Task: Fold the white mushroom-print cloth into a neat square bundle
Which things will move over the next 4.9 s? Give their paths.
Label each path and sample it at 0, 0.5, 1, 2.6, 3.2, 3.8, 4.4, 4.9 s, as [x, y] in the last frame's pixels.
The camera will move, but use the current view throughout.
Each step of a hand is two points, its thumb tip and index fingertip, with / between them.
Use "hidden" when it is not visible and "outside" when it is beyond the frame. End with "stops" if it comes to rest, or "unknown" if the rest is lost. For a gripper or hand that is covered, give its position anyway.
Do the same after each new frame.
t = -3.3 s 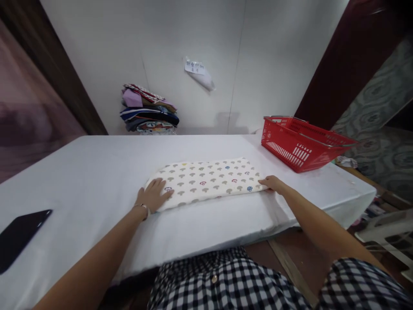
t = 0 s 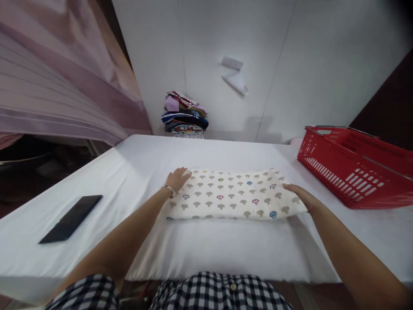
white mushroom-print cloth: [231, 195] [209, 191] [201, 192] [200, 189] [200, 191] [200, 193] stops
left hand: [190, 174]/[189, 170] [184, 163]/[194, 168] [177, 177]/[186, 186] [176, 186]/[173, 184] [176, 186]/[173, 185] [175, 187]/[173, 185] [190, 177]/[185, 170] [180, 176]/[173, 174]
right hand: [282, 186]/[276, 188] [213, 161]/[218, 161] [176, 191]/[175, 191] [221, 210]/[211, 200] [228, 213]/[219, 200] [226, 216]/[223, 196] [209, 178]/[214, 168] [223, 180]/[230, 173]

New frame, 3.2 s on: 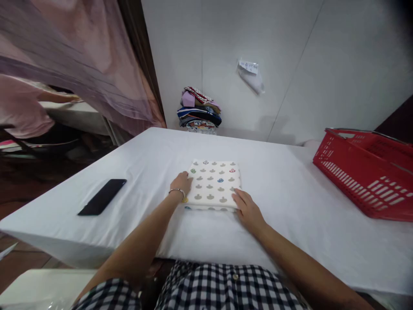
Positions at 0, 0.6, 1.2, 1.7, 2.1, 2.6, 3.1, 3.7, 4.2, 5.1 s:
white mushroom-print cloth: [213, 184] [213, 187] [213, 191] [211, 190] [224, 188] [255, 185] stops
left hand: [191, 177]/[188, 176] [191, 178]/[188, 176] [204, 170]/[199, 163] [194, 168]/[188, 166] [205, 175]/[199, 181] [229, 179]/[225, 183] [231, 169]/[227, 168] [227, 172]/[227, 170] [229, 165]/[227, 167] [232, 165]/[230, 161]
right hand: [241, 207]/[232, 194] [239, 209]/[236, 191] [222, 172]/[227, 164] [236, 175]/[242, 169] [244, 173]/[249, 161] [258, 179]/[255, 173] [253, 203]/[250, 194] [257, 199]/[252, 198] [255, 199]/[250, 199] [255, 208]/[252, 198]

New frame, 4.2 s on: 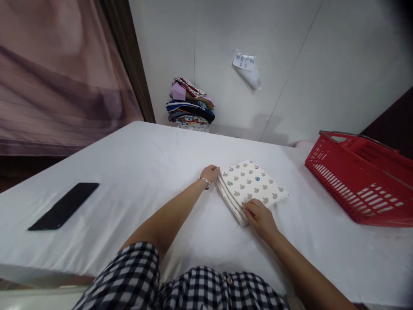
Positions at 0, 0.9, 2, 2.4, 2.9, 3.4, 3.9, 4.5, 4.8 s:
left hand: [220, 168]/[218, 170] [224, 169]/[221, 163] [218, 172]/[217, 166] [233, 185]/[234, 176] [245, 189]/[244, 178] [245, 196]/[247, 184] [248, 198]/[246, 184] [243, 184]/[236, 173] [242, 185]/[236, 174]
right hand: [246, 209]/[241, 208] [246, 218]/[243, 206] [246, 221]/[240, 214] [258, 218]/[253, 209] [277, 195]/[280, 185] [285, 196]/[280, 189] [284, 197]/[279, 192] [257, 170]/[259, 160] [249, 175]/[251, 167]

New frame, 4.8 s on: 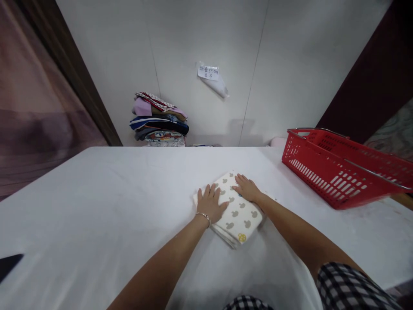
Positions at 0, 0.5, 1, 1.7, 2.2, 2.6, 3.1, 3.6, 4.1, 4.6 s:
white mushroom-print cloth: [230, 207] [231, 207] [232, 204] [214, 155] [201, 197] stops
left hand: [228, 202]/[220, 189] [224, 199]/[217, 187] [207, 197]/[203, 196] [181, 157]/[179, 148] [173, 232]/[182, 219] [180, 227]/[182, 216] [180, 222]/[184, 217] [176, 227]/[184, 220] [187, 207]/[187, 198] [193, 209]/[188, 196]
right hand: [233, 187]/[234, 178] [231, 178]/[233, 171] [233, 173]/[231, 171] [245, 146]/[242, 132] [233, 213]/[226, 205] [237, 210]/[229, 203] [226, 212]/[220, 209] [230, 214]/[224, 207] [225, 203]/[219, 192] [218, 200]/[218, 190]

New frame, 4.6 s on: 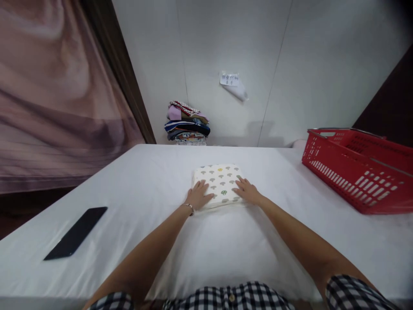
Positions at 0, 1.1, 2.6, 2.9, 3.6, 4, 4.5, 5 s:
left hand: [213, 192]/[209, 183] [199, 164]/[196, 170] [188, 186]/[189, 191] [201, 195]/[195, 194] [197, 200]/[196, 200] [200, 204]/[196, 199] [196, 203]/[194, 199] [205, 201]/[200, 206]
right hand: [234, 187]/[234, 181] [225, 176]/[227, 169] [246, 184]/[248, 180] unknown

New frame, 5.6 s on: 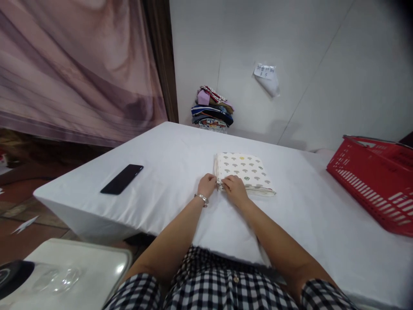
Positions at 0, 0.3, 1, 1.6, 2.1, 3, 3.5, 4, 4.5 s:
left hand: [215, 179]/[216, 180] [218, 179]/[216, 177] [222, 177]/[219, 174] [231, 183]/[232, 184] [229, 184]/[231, 183] [234, 182]/[235, 179] [231, 182]/[234, 184] [236, 186]/[238, 187] [239, 185]/[241, 188]
right hand: [223, 184]/[220, 183] [224, 186]/[220, 183] [271, 188]/[266, 185] [261, 185]/[256, 185] [266, 189]/[261, 185] [267, 189]/[261, 184] [262, 189]/[257, 186] stops

